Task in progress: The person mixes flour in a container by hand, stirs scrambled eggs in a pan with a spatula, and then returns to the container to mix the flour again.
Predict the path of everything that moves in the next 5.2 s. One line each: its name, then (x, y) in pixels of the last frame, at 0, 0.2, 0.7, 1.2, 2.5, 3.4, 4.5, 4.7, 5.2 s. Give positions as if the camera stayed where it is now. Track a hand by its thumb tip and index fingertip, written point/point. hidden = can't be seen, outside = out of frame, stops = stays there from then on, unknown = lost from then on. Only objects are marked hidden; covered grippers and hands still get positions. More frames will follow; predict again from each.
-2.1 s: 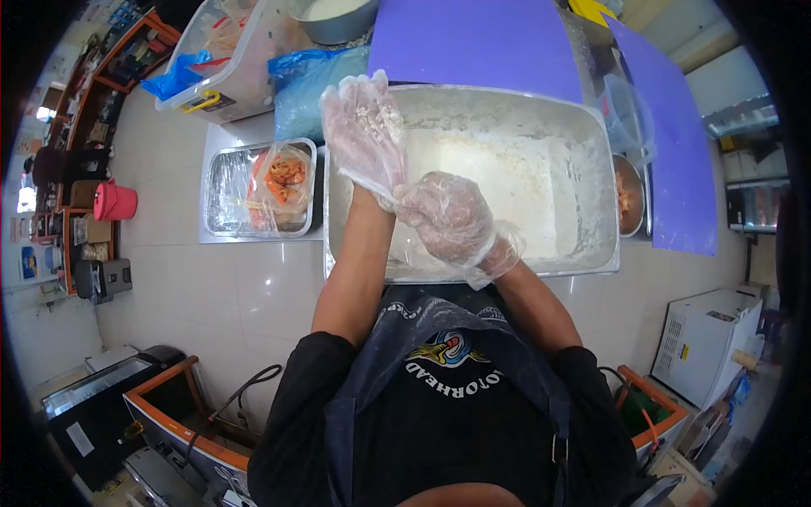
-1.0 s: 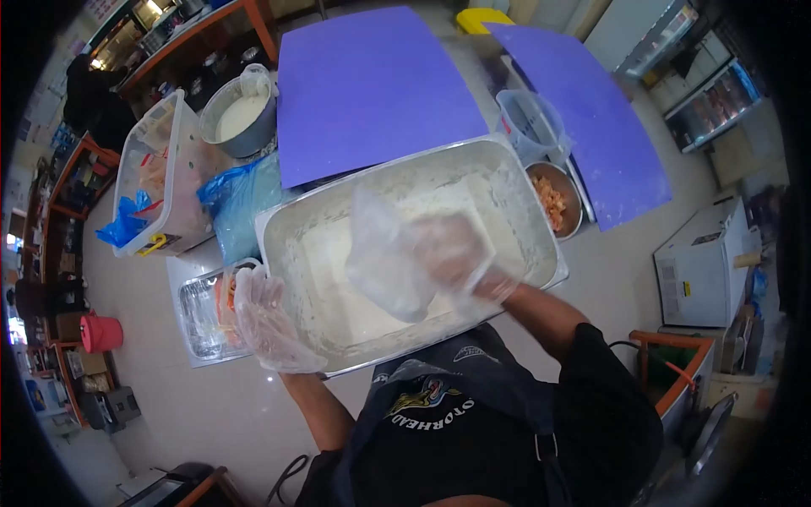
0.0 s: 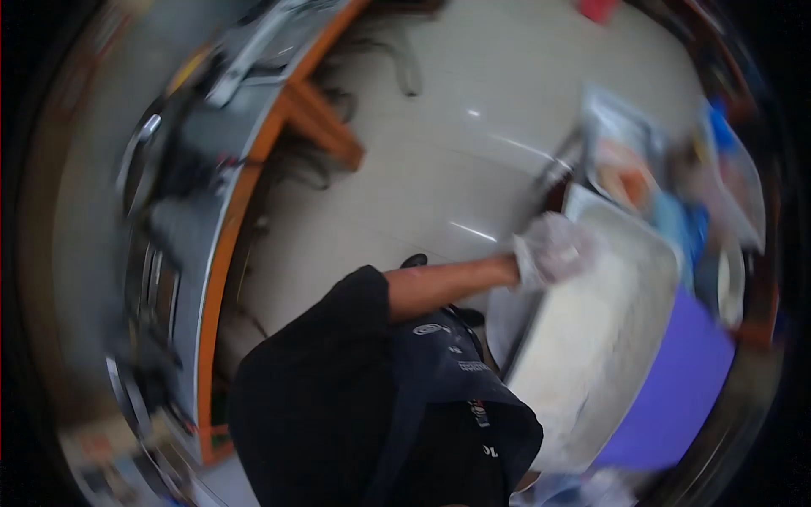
pink spatula with wooden handle: hidden hidden (206, 40) (206, 40) (188, 56) (183, 53) (186, 32) (191, 39) (185, 58)
left hand: (579, 250)/(584, 240) (477, 212)/(482, 210) (227, 188)/(234, 182) (223, 84)/(231, 81) (229, 42)/(230, 43) (222, 50)/(224, 53) (216, 46)/(218, 46) (218, 47)/(221, 47) (222, 48)/(225, 47)
right hand: (658, 447)/(659, 447) (674, 381)/(676, 381) (265, 120)/(271, 113) (204, 25)/(203, 21) (196, 55)/(193, 57) (187, 41)/(186, 43) (190, 20)/(189, 19) (193, 32)/(193, 34) (198, 52)/(205, 51)

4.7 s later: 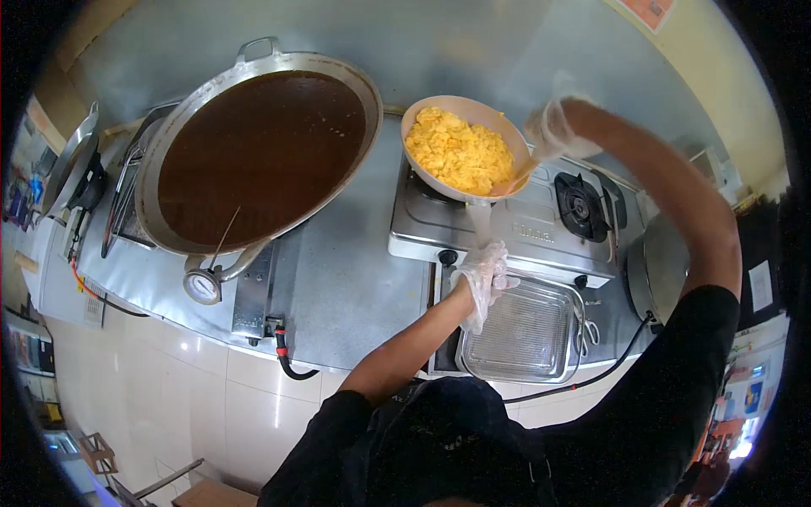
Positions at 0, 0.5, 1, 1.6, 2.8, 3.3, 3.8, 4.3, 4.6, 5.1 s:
beige frying pan with scrambled eggs: (465, 150) (467, 149) (476, 153) (474, 153) (484, 154) (484, 151) (479, 152) stops
pink spatula with wooden handle: (526, 169) (476, 165) (540, 149) (497, 123) (534, 122) (532, 127) (546, 115) (524, 148) (547, 153) (533, 167)
left hand: (502, 244)/(501, 251) (501, 247)/(503, 251) (502, 248)/(502, 256) (509, 249)/(509, 261) (510, 252)/(509, 265) (502, 242)/(504, 259) (505, 247)/(506, 258) (510, 247)/(513, 256) (511, 248)/(515, 258) (525, 246)/(526, 256)
right hand: (548, 154)/(542, 149) (495, 187)/(498, 202) (551, 162)/(556, 158) (520, 112)/(519, 101) (552, 126)/(555, 123) (550, 134)/(545, 122) (581, 124)/(571, 111) (562, 147)/(562, 141) (574, 169)/(576, 167) (563, 181)/(562, 177)

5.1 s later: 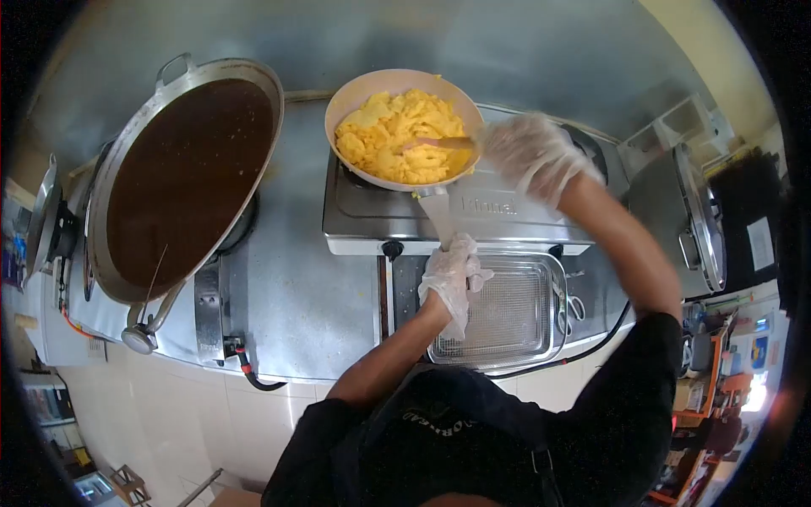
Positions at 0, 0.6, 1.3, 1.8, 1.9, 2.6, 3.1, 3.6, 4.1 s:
pink spatula with wooden handle: (454, 143) (480, 129) (464, 139) (431, 137) (441, 122) (450, 87) (484, 127) (451, 142) (482, 145)
left hand: (467, 237)/(469, 249) (481, 235)/(486, 252) (474, 238)/(477, 251) (467, 243)/(467, 255) (461, 236)/(461, 250) (436, 242)/(436, 260) (437, 243)/(439, 255) (439, 247)/(440, 261) (439, 236)/(443, 250)
right hand: (505, 152)/(504, 148) (507, 123)/(512, 122) (508, 155)/(502, 143) (460, 138)/(476, 126) (456, 112)/(467, 100) (473, 83)/(475, 81) (529, 143)/(522, 128) (498, 153)/(488, 135) (537, 154)/(537, 158)

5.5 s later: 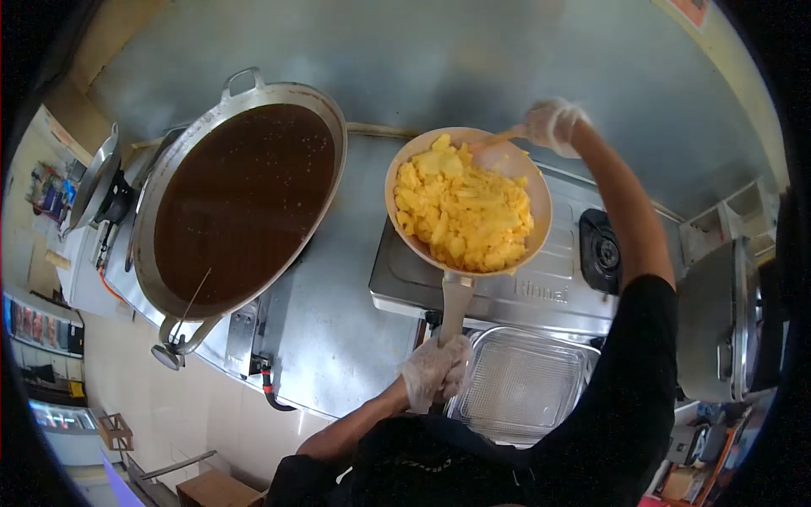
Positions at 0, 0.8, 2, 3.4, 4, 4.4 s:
beige frying pan with scrambled eggs: (468, 202) (473, 199) (470, 198) (605, 225) (633, 248) (640, 251)
pink spatula with wooden handle: (503, 136) (597, 210) (497, 239) (631, 325) (655, 322) (664, 327)
left hand: (467, 338)/(462, 358) (473, 343)/(471, 352) (494, 345)/(489, 354) (633, 366)/(633, 356) (586, 357)/(580, 357) (450, 331)/(433, 326)
right hand: (538, 137)/(535, 131) (657, 247)/(657, 219) (515, 273)/(509, 246) (632, 369)/(627, 362) (659, 360)/(643, 360) (675, 346)/(679, 329)

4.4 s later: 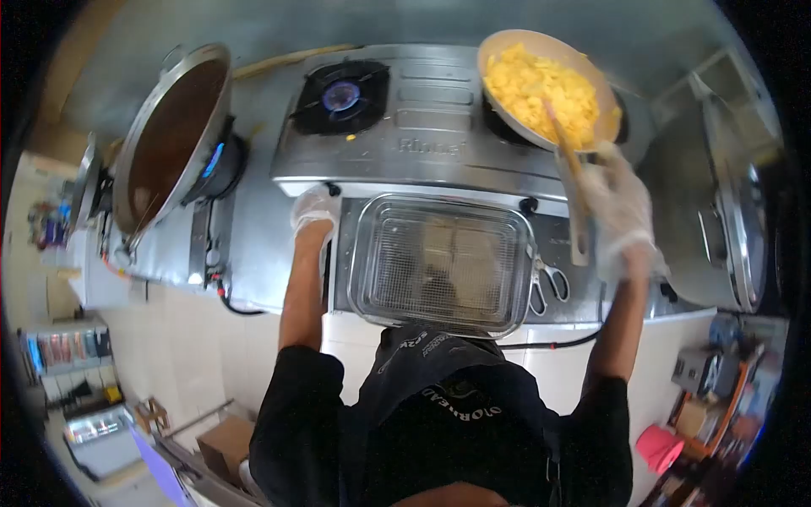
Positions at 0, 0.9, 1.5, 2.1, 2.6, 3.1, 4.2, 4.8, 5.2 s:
pink spatula with wooden handle: (566, 147) (612, 105) (603, 97) (600, 91) (609, 85) (585, 89) (529, 68) (565, 46) (581, 68)
left hand: (336, 196)/(326, 198) (399, 179)/(375, 189) (586, 178)/(586, 192) (569, 196)/(569, 207) (573, 196)/(570, 202) (574, 193)/(571, 201) (572, 194)/(573, 201) (564, 188)/(570, 201) (573, 193)/(571, 202)
right hand: (589, 169)/(601, 155) (646, 131)/(647, 132) (650, 121)/(651, 115) (603, 91)/(611, 101) (651, 105)/(664, 108) (641, 94)/(633, 89) outside/(565, 0) outside outside/(610, 6)

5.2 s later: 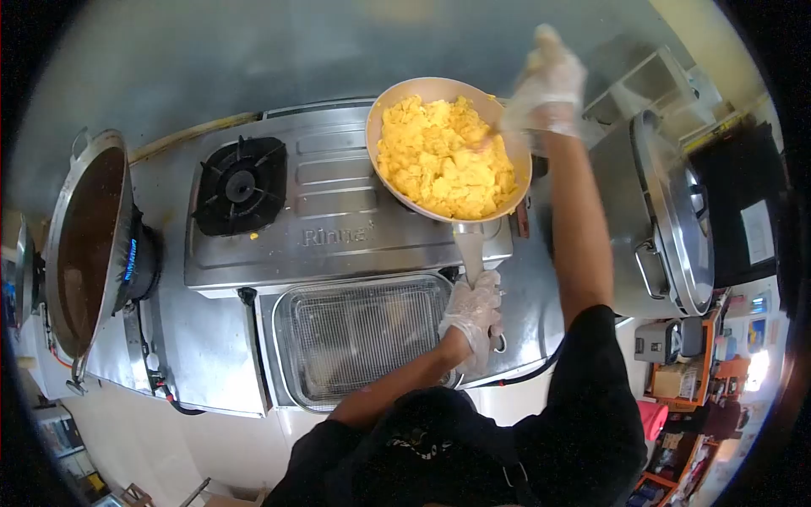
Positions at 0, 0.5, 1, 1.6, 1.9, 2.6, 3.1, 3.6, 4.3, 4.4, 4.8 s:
pink spatula with wooden handle: (495, 129) (552, 169) (471, 194) (457, 195) (422, 186) (477, 180) (459, 92) (458, 119) (517, 134) (534, 126) (548, 150)
right hand: (541, 34)/(533, 47) (601, 60)/(583, 80) (471, 92)/(493, 82) (461, 64)/(472, 71) (430, 40)/(444, 68) (521, 52)/(518, 75) outside (437, 22)/(447, 22) (544, 17)/(539, 29) (541, 28)/(542, 35) (561, 58)/(557, 51)

